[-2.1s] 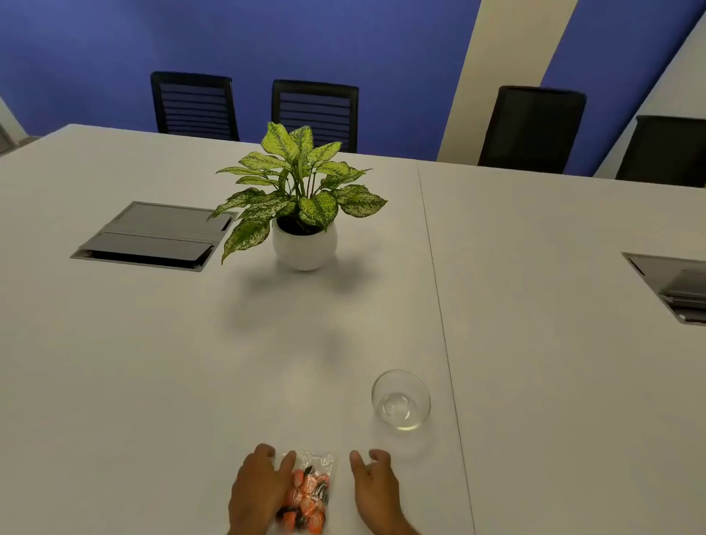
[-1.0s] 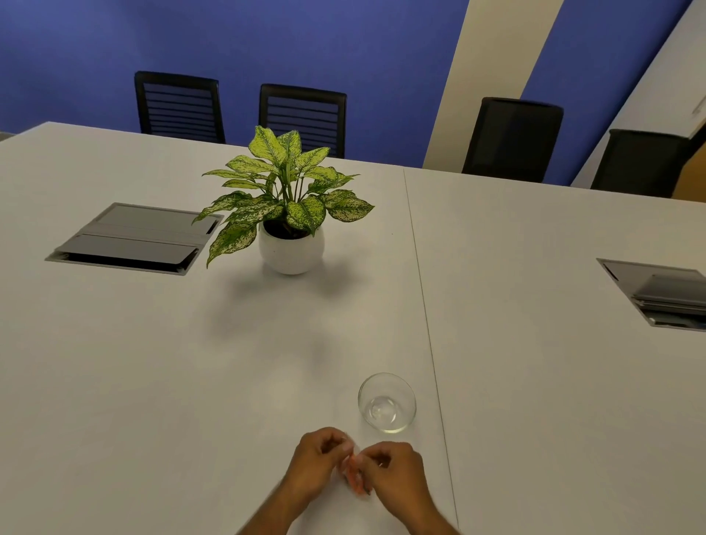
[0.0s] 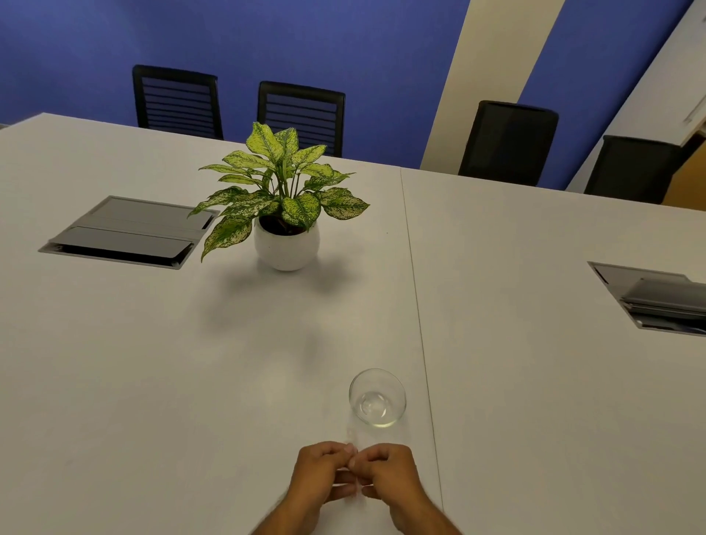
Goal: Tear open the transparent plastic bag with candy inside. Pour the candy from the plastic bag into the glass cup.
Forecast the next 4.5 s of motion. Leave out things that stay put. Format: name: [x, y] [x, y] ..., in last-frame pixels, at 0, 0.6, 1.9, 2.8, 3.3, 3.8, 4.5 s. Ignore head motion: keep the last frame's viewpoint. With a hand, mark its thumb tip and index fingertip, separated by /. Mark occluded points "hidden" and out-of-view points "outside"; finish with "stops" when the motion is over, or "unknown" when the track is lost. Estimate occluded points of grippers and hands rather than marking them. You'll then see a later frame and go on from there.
transparent plastic bag: [354, 470] [354, 474] [353, 463] [354, 464] [355, 444] [388, 426] [405, 397]
orange and black candies: hidden hidden hidden [354, 462] [351, 445] [388, 428] [408, 404]
left hand: [348, 448]/[359, 458] [351, 454]/[357, 464] [349, 451]/[351, 467] [338, 450]/[344, 450] [372, 465]/[361, 423] [409, 442]/[404, 404] [337, 404]/[318, 379]
right hand: [350, 468]/[351, 470] [349, 477]/[350, 475] [356, 441]/[358, 449] [338, 471]/[370, 463] [337, 452]/[357, 418] [386, 403]/[360, 417] [408, 382]/[403, 388]

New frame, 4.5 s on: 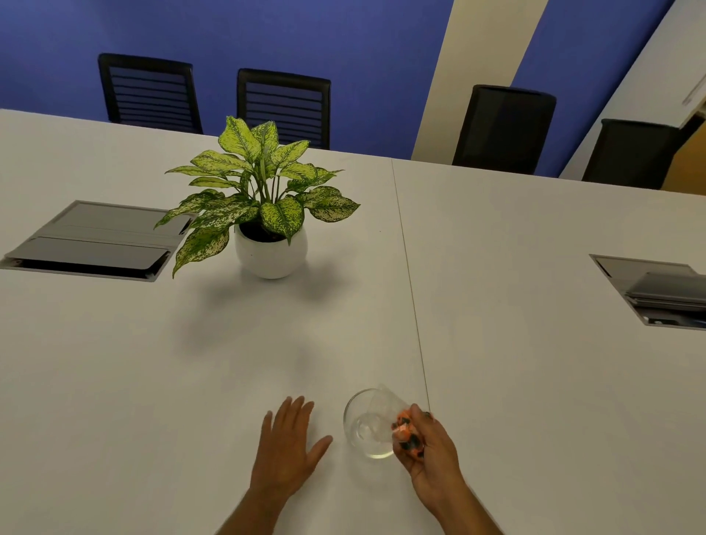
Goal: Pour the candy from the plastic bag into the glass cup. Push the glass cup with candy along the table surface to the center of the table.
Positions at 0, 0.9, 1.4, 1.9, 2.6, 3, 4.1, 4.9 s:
transparent plastic bag: [405, 426] [398, 388] [381, 387] [384, 384] [363, 444] [355, 468] outside [294, 526]
orange and black candies: [409, 432] [383, 415] [370, 427] stops
left hand: [330, 436]/[309, 403] [325, 452]/[301, 413] [326, 453]/[301, 413] [325, 444]/[299, 409] [341, 404]/[350, 424] [332, 412]/[339, 423] [271, 501]/[258, 521] [322, 431]/[311, 419]
right hand: [408, 409]/[402, 414] [387, 397]/[403, 388] [379, 395]/[389, 381] [391, 386]/[407, 371] [393, 406]/[382, 417] [392, 417]/[380, 427] [316, 518]/[327, 516] [432, 428]/[417, 432]

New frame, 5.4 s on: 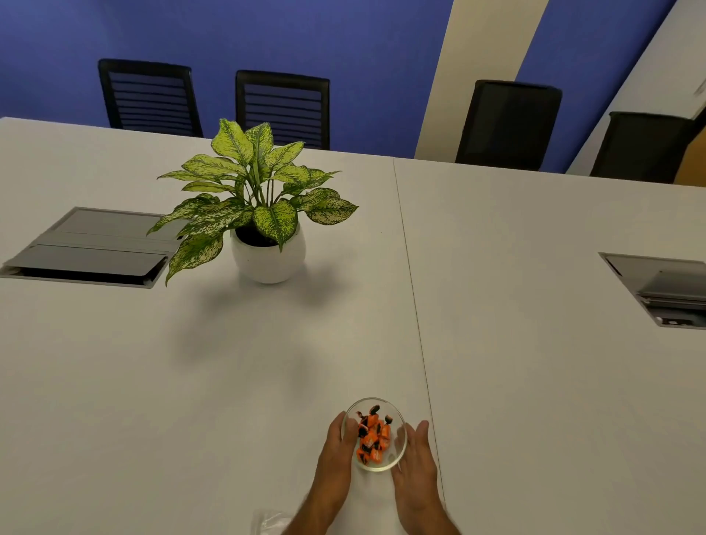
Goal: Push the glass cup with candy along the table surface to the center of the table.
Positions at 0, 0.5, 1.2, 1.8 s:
clear glass cup: [374, 435] [383, 362] [386, 272] [380, 268]
orange and black candies: [373, 436] [382, 363] [384, 273] [378, 269]
left hand: [354, 410]/[360, 413] [366, 338]/[371, 342] [372, 242]/[368, 255] [367, 237]/[364, 254]
right hand: [418, 421]/[387, 417] [423, 347]/[393, 347] [414, 254]/[407, 265] [404, 249]/[396, 259]

